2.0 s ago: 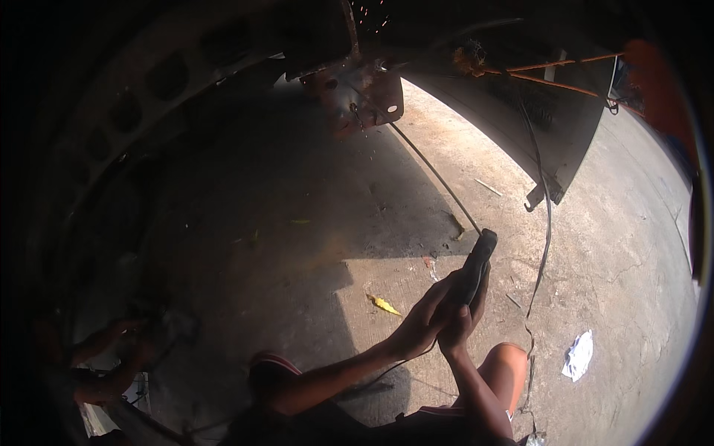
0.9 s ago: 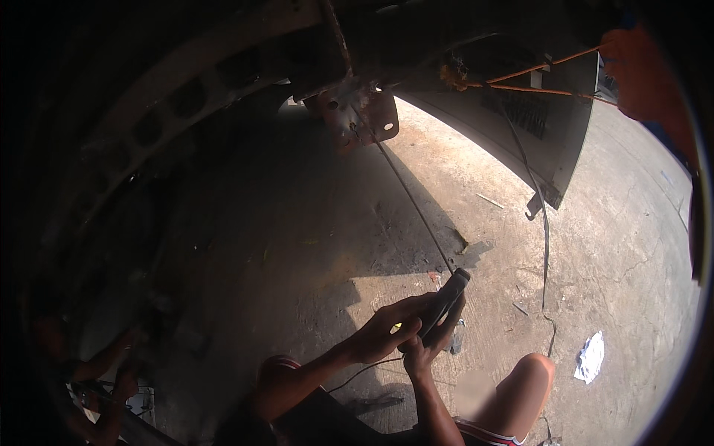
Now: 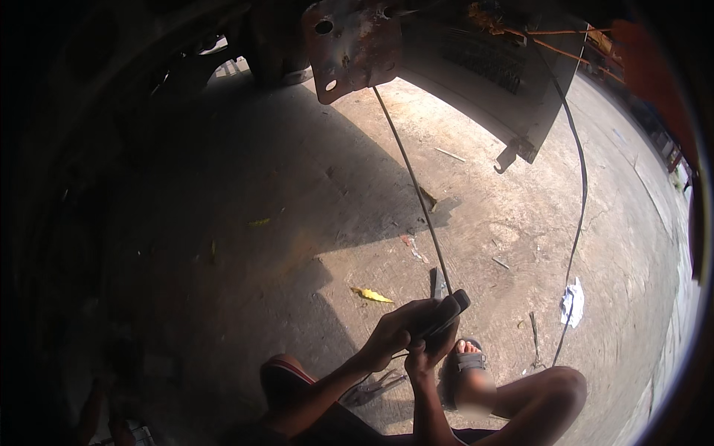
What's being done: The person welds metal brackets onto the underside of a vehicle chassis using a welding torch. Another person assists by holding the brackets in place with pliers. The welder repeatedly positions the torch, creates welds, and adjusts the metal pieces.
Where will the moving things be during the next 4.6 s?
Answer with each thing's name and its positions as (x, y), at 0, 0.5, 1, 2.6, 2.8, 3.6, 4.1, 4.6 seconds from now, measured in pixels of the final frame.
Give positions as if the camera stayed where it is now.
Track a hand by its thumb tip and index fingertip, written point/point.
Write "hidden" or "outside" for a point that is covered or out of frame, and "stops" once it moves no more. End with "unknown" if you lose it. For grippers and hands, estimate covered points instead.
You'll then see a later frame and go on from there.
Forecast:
black welding electrode holder with rod: (443, 314) (455, 310) (460, 289) (443, 296) (464, 285) (457, 288) (467, 287) (460, 282)
left hand: (405, 336)/(431, 301) (418, 335)/(431, 304) (412, 317)/(429, 296) (374, 327)/(413, 294) (380, 325)/(416, 293) (399, 325)/(414, 291) (405, 342)/(415, 291) (412, 340)/(413, 284)
right hand: (411, 342)/(445, 300) (435, 344)/(448, 294) (438, 333)/(449, 279) (410, 329)/(446, 276) (450, 321)/(446, 278) (442, 322)/(443, 273) (461, 322)/(445, 274) (457, 315)/(440, 268)

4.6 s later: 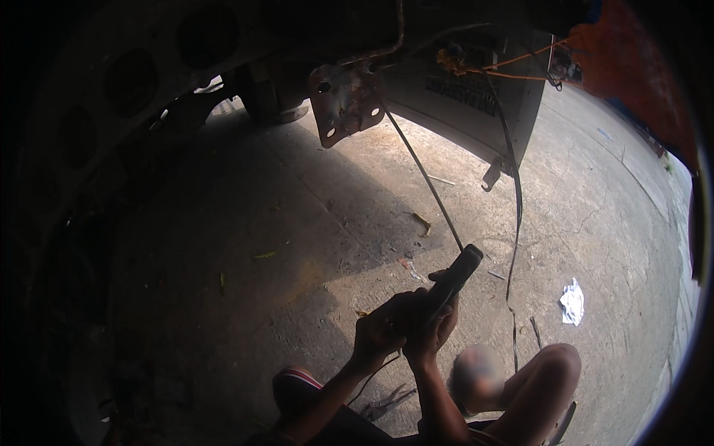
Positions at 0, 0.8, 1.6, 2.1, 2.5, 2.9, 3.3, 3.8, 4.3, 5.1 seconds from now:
black welding electrode holder with rod: (450, 284) (451, 280) (444, 296) (444, 292) (445, 291) (445, 291) (445, 291) (445, 289) (464, 309) (438, 314)
left hand: (413, 337)/(411, 292) (405, 337)/(411, 295) (395, 343)/(406, 294) (403, 341)/(409, 292) (405, 341)/(407, 290) (402, 340)/(412, 292) (402, 338)/(411, 294) (402, 341)/(405, 288) (415, 339)/(427, 304) (434, 322)/(430, 324)
right hand: (448, 309)/(432, 275) (456, 300)/(430, 275) (430, 317)/(440, 283) (429, 312)/(439, 278) (429, 312)/(437, 279) (432, 314)/(438, 278) (433, 313)/(438, 277) (432, 312)/(441, 277) (429, 344)/(469, 299) (434, 314)/(424, 314)

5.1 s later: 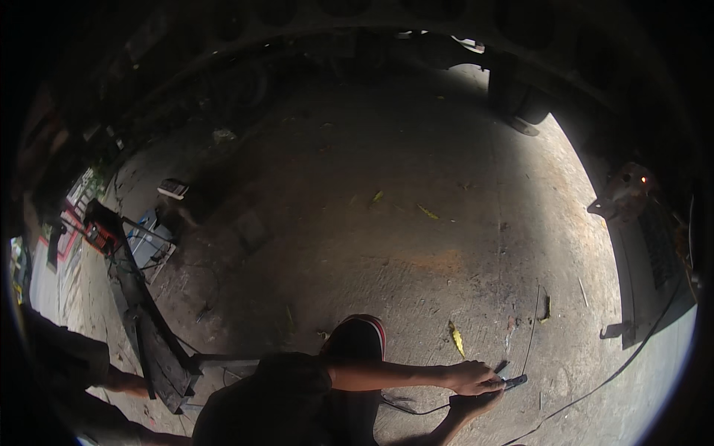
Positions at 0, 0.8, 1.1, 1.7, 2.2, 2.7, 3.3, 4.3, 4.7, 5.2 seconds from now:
black welding electrode holder with rod: (502, 385) (446, 335) (425, 364) (407, 347) (409, 352) (407, 347) (406, 347) (412, 345) stops
left hand: (499, 388)/(491, 386) (448, 372)/(439, 353) (439, 383)/(436, 357) unknown
right hand: (499, 381)/(492, 374) (441, 328)/(437, 325) (421, 353)/(424, 348) (410, 334)/(405, 339) (401, 347)/(408, 343) (393, 354)/(412, 344) (393, 363)/(411, 351) (404, 353)/(404, 357) (408, 348)/(405, 353) (422, 338)/(411, 346)

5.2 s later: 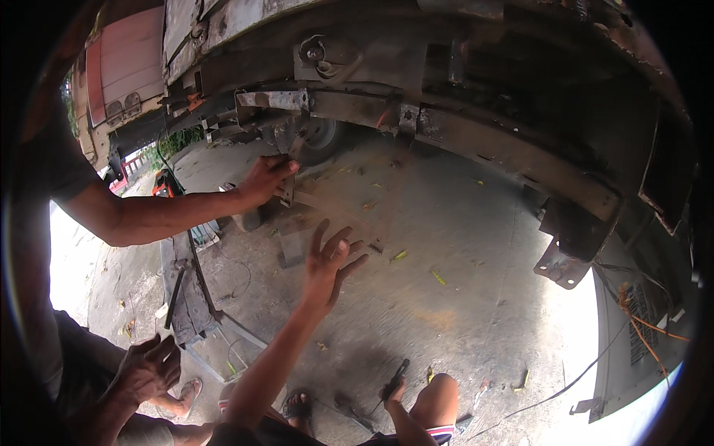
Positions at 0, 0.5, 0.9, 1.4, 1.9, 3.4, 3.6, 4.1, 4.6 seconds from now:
black welding electrode holder with rod: (396, 378) (427, 370) (456, 378) (492, 399) (467, 389) (390, 372) stops
metal locking pliers: (354, 413) (354, 413) (354, 413) (354, 413) (354, 413) (383, 403) (386, 402) (437, 306) (451, 354)
left hand: (343, 242)/(333, 226) (378, 235)/(358, 217) (370, 229)/(311, 206) (370, 226)/(328, 198) (370, 228)/(318, 201) (370, 226)/(334, 197) (370, 226)/(332, 195) (370, 229)/(325, 200) (371, 227)/(330, 198)
right hand: (402, 374)/(391, 379) (414, 379)/(425, 373) (441, 394)/(458, 374) (443, 429)/(481, 393) (448, 407)/(469, 380) (380, 421)/(380, 422) (383, 416)/(379, 413) (420, 339)/(426, 311) (424, 370)/(441, 330)

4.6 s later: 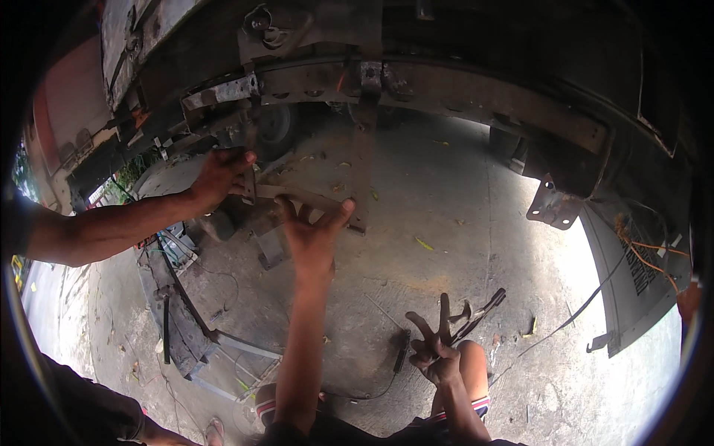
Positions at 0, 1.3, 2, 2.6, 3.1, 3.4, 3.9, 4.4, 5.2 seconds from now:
metal locking pliers: (469, 321) (478, 270) (408, 138) (410, 121) (406, 118) (406, 119) (406, 118) (410, 116) (413, 113)
right hand: (439, 342)/(445, 297) (475, 323)/(464, 271) (435, 186)/(428, 131) (452, 165)/(434, 117) (449, 160)/(432, 115) (445, 160)/(429, 114) (439, 159)/(431, 119) (441, 157)/(437, 127) (447, 151)/(453, 135)

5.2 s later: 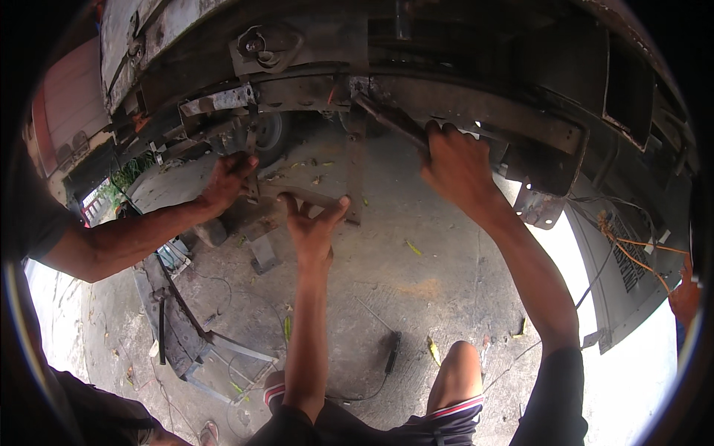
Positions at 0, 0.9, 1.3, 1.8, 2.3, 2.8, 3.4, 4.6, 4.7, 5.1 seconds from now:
metal locking pliers: (398, 122) (438, 212) (424, 294) (397, 276) (349, 286) (347, 285) (358, 288) (418, 256) (420, 253) (419, 246)
left hand: (344, 198)/(298, 180) (343, 202)/(288, 184) (338, 210)/(278, 199) (284, 252)/(324, 216) (322, 255)/(309, 255) (315, 252)/(303, 250) (330, 251)/(317, 246) (410, 254)/(383, 218) (402, 248)/(385, 217) (405, 239)/(397, 215)
right hand: (431, 157)/(437, 142) (435, 241)/(439, 228) (417, 310)/(415, 308) (395, 298)/(398, 290) (382, 314)/(393, 300) (397, 297)/(404, 315) (401, 299)/(402, 328) (414, 297)/(406, 246) (415, 294)/(408, 244) (410, 293)/(406, 248)

